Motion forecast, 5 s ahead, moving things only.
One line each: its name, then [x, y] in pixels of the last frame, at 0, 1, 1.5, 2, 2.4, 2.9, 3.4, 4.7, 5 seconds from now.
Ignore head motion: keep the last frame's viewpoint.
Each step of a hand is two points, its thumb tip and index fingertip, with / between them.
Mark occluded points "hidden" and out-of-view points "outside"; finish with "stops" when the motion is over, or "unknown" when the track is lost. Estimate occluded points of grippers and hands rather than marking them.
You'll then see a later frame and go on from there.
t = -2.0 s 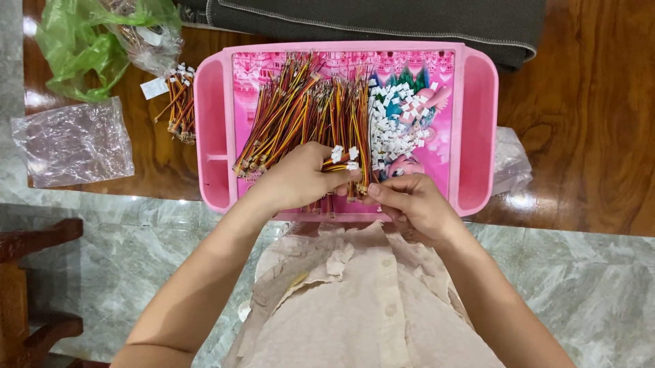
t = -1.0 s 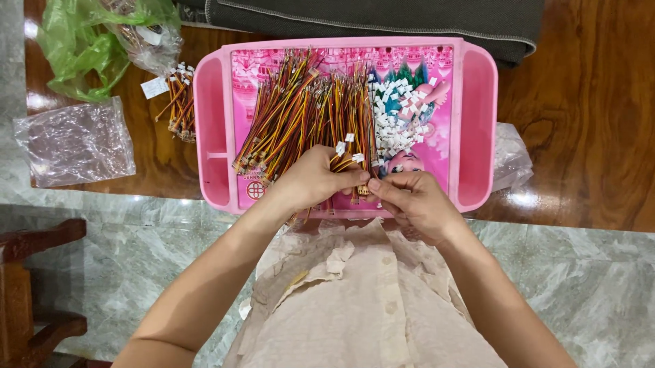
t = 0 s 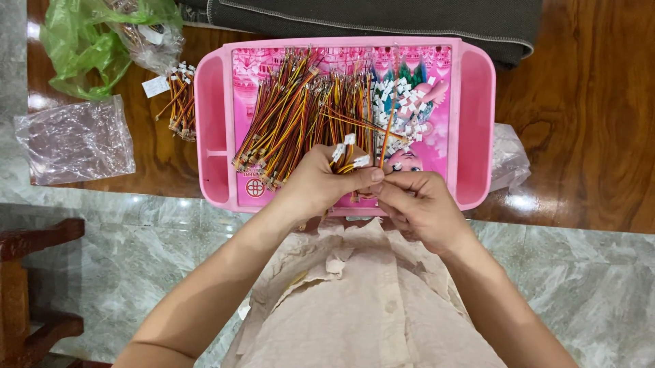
bundle of wires with white plugs: [345, 160] [349, 145] [352, 157] [343, 155] [337, 150] [341, 155] [342, 160] [353, 165] [354, 165]
orange, yellow and black wire set: [388, 133] [356, 196] [349, 206] [331, 206] [325, 198] [326, 196] [326, 202] stops
handful of small white connectors: hidden hidden hidden [390, 183] [414, 185] [413, 191] [410, 194] [427, 208] [427, 207]
small white connector: hidden hidden hidden hidden hidden [386, 173] [385, 171] [386, 190] [387, 190]
left hand: [381, 175]/[377, 173] [384, 163]/[378, 173] [387, 178]/[383, 187] [387, 169]/[383, 175] [379, 171]/[375, 174] [380, 184]/[379, 181] [381, 186]/[381, 184] [382, 205]/[375, 210] [379, 202]/[372, 206]
right hand: [374, 185]/[374, 201] [408, 156]/[395, 163] [394, 153]/[389, 158] [395, 147]/[389, 160] [414, 166]/[387, 146] [394, 167]/[382, 154] [392, 168]/[385, 163] [396, 191]/[390, 179] [396, 190]/[390, 178]

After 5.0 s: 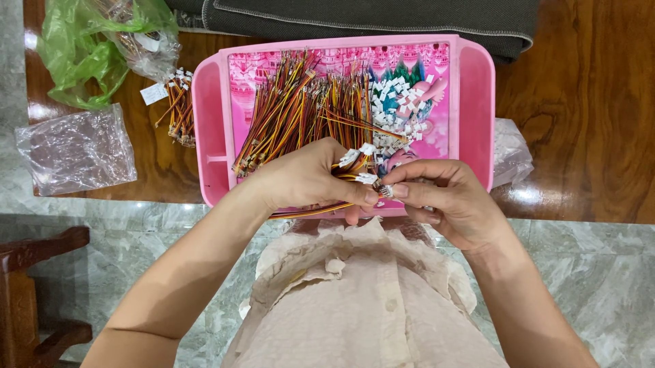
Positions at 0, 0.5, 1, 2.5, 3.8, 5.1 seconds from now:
bundle of wires with white plugs: [352, 168] [351, 165] [353, 170] [355, 175] [350, 170] [340, 158]
orange, yellow and black wire set: [322, 210] [320, 210] [322, 208] [347, 187] hidden hidden
orange, yellow and black wire set: [365, 126] [365, 126] [365, 126] [365, 126] [365, 126] [372, 108]
handful of small white connectors: [428, 208] hidden hidden [407, 193] [402, 192] hidden
small white connector: [387, 191] [385, 195] [381, 197] [371, 187] [368, 192] hidden
left hand: [379, 205]/[372, 209] [372, 209]/[368, 208] [368, 214]/[367, 208] [360, 210]/[358, 208] [357, 197]/[350, 192] [365, 171]/[358, 169]
right hand: [396, 191]/[389, 179] [391, 196]/[385, 182] [389, 200]/[383, 186] [377, 196]/[373, 185] [373, 190]/[370, 181] [398, 150]/[394, 159]

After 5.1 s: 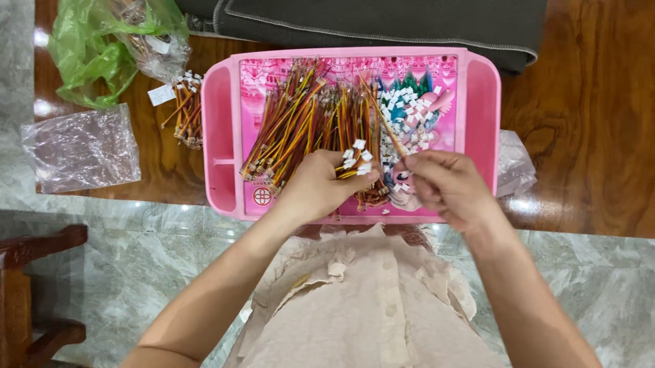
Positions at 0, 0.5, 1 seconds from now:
bundle of wires with white plugs: [351, 167] [349, 161] [353, 151]
orange, yellow and black wire set: [383, 119] [379, 110] [366, 198]
left hand: [376, 180]/[368, 178] [391, 165]/[385, 160] [391, 167]/[386, 169]
right hand: [408, 160]/[404, 169] [386, 181]/[381, 180] [416, 168]/[405, 167]

